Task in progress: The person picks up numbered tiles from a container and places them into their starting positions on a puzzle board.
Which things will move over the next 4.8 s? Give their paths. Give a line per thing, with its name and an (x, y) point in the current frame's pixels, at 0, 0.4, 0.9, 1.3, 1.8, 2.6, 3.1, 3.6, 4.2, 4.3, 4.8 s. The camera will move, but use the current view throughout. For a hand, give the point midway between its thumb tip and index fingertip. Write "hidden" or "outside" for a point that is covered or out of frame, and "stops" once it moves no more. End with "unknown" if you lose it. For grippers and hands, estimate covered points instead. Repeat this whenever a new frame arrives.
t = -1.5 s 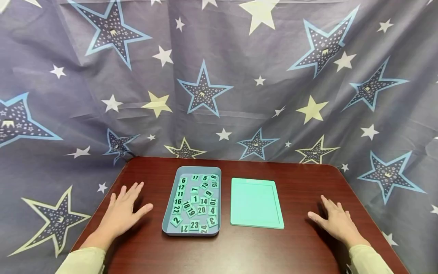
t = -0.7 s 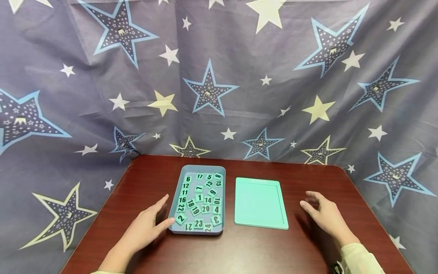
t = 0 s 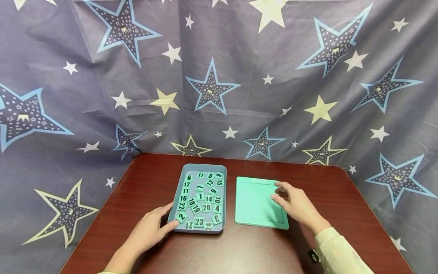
green tile numbered 1: (201, 196) (201, 196) (201, 196) (201, 196) (201, 197) (208, 186) (245, 183) stops
right hand: (266, 189) (234, 188) (205, 192) (197, 195) (195, 197) (201, 186) (237, 183) stops

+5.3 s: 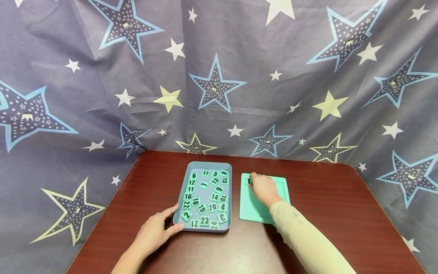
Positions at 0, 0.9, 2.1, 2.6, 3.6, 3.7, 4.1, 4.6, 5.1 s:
green tile numbered 2: (187, 215) (187, 215) (187, 215) (187, 215) (188, 214) (189, 214) (192, 211) (207, 193) (257, 185)
right hand: (245, 181) (223, 180) (182, 211) (183, 213) (185, 212) (187, 213) (189, 210) (203, 191) (251, 184)

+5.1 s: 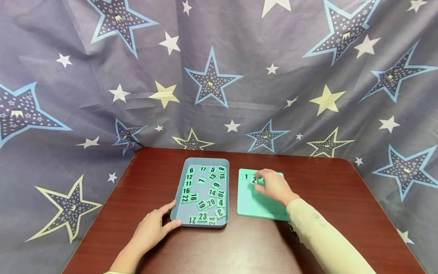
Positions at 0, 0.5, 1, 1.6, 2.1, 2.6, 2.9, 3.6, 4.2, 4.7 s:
right hand: (248, 180) (251, 182) (250, 180) (249, 179) (249, 179) (252, 175) (251, 174) (220, 190) (210, 211) (210, 212)

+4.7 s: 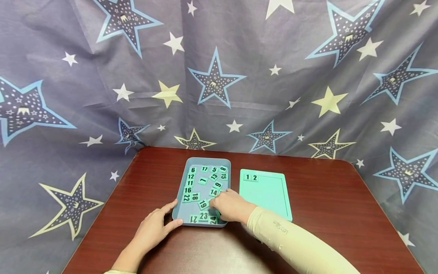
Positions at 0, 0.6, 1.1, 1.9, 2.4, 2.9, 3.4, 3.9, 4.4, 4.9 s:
green tile numbered 3: (218, 213) (242, 183) (264, 183) (265, 188) (264, 183) (262, 178) stops
right hand: (212, 211) (232, 182) (258, 182) (258, 190) (256, 183) (258, 177) (259, 176) (253, 175) (233, 182) (215, 197)

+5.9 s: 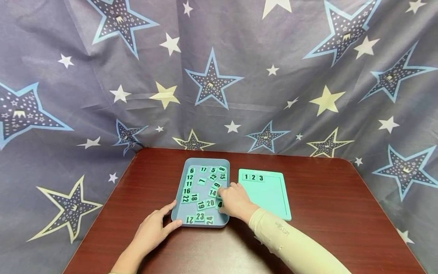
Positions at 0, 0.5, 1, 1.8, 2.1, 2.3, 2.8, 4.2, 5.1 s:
green tile numbered 4: (220, 204) (220, 205) (219, 204) (218, 203) (219, 200) (220, 196) (231, 190) (270, 186) (269, 180)
right hand: (214, 203) (213, 203) (213, 202) (212, 200) (213, 198) (214, 195) (225, 187) (264, 185) (264, 183)

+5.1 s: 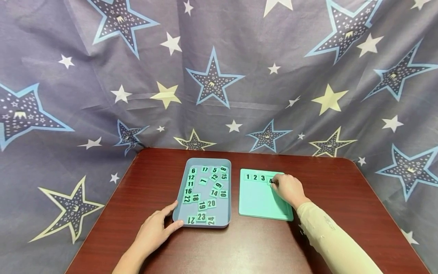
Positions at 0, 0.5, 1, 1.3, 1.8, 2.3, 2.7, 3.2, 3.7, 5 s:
right hand: (266, 183) (266, 181) (266, 180) (263, 179) (252, 183) (242, 192) (235, 197) (225, 194) (215, 189) (209, 170)

